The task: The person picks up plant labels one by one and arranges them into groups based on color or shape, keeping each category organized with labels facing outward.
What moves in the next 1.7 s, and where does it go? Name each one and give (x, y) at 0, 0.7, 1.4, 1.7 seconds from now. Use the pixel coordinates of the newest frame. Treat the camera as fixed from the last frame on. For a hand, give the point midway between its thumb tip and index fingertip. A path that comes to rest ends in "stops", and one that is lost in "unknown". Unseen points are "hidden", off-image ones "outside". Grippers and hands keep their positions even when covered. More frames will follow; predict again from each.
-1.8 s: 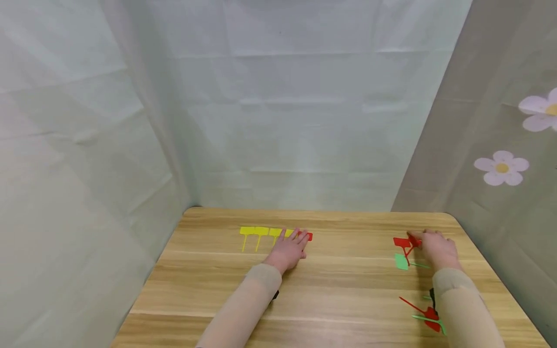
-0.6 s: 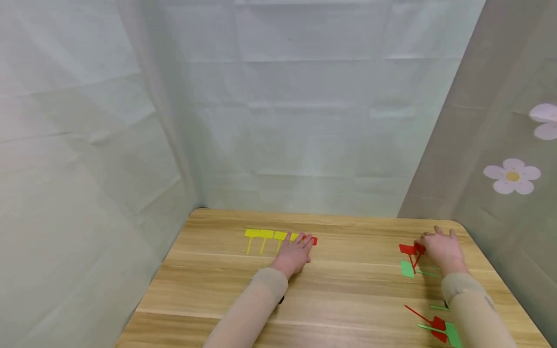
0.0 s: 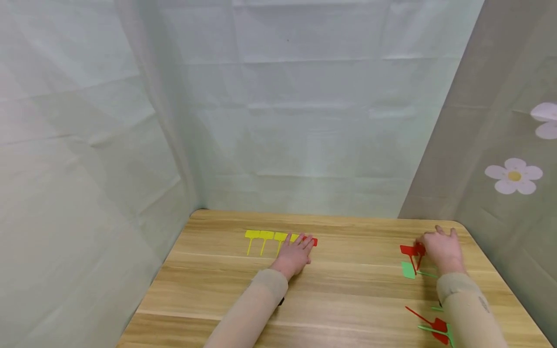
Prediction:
red T-shaped plant label: (420, 250) (420, 251) (430, 263) (434, 263)
right hand: (413, 247) (415, 248) (424, 257) (430, 258)

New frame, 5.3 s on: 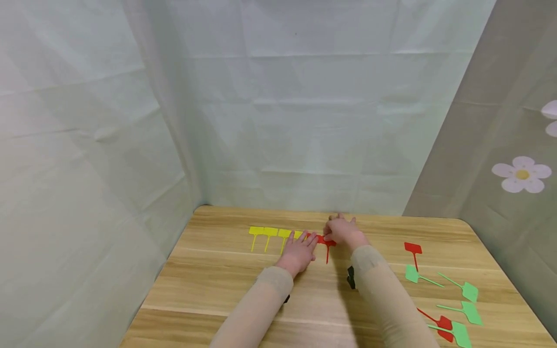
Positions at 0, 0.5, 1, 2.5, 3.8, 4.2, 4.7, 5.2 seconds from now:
right hand: (316, 238) (316, 237) (317, 235) (318, 234) (341, 227) (357, 228) unknown

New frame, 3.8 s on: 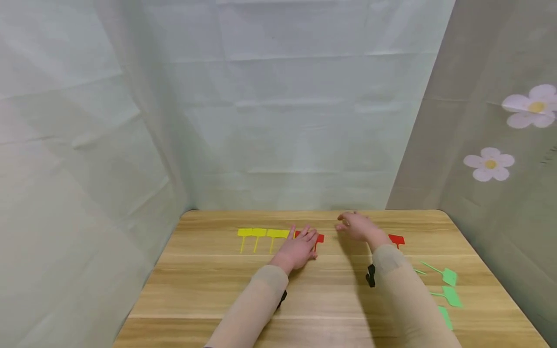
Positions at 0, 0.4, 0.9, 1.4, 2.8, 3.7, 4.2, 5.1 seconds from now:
right hand: (328, 224) (343, 223) unknown

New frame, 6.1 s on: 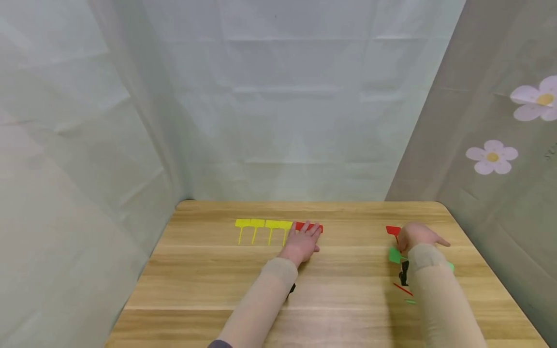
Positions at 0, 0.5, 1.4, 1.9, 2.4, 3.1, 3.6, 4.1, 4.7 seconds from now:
red T-shaped plant label: (393, 231) (394, 232) (392, 231) (393, 230) (365, 226) (333, 231) stops

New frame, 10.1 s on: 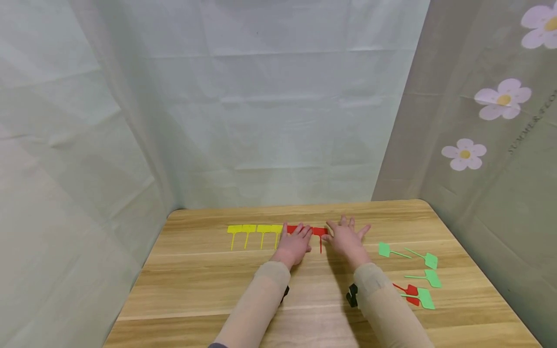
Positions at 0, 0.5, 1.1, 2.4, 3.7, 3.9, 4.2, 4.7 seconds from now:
red T-shaped plant label: (412, 295) (412, 295) (412, 295) (412, 295) (415, 286) (418, 287) (422, 286) (424, 284)
green T-shaped plant label: (426, 299) (426, 299) (426, 299) (426, 299) (428, 291) (430, 289) (433, 287) (434, 282)
right hand: (316, 228) (319, 227) (351, 229) (391, 266) (412, 293) (415, 288) (417, 284) (421, 278)

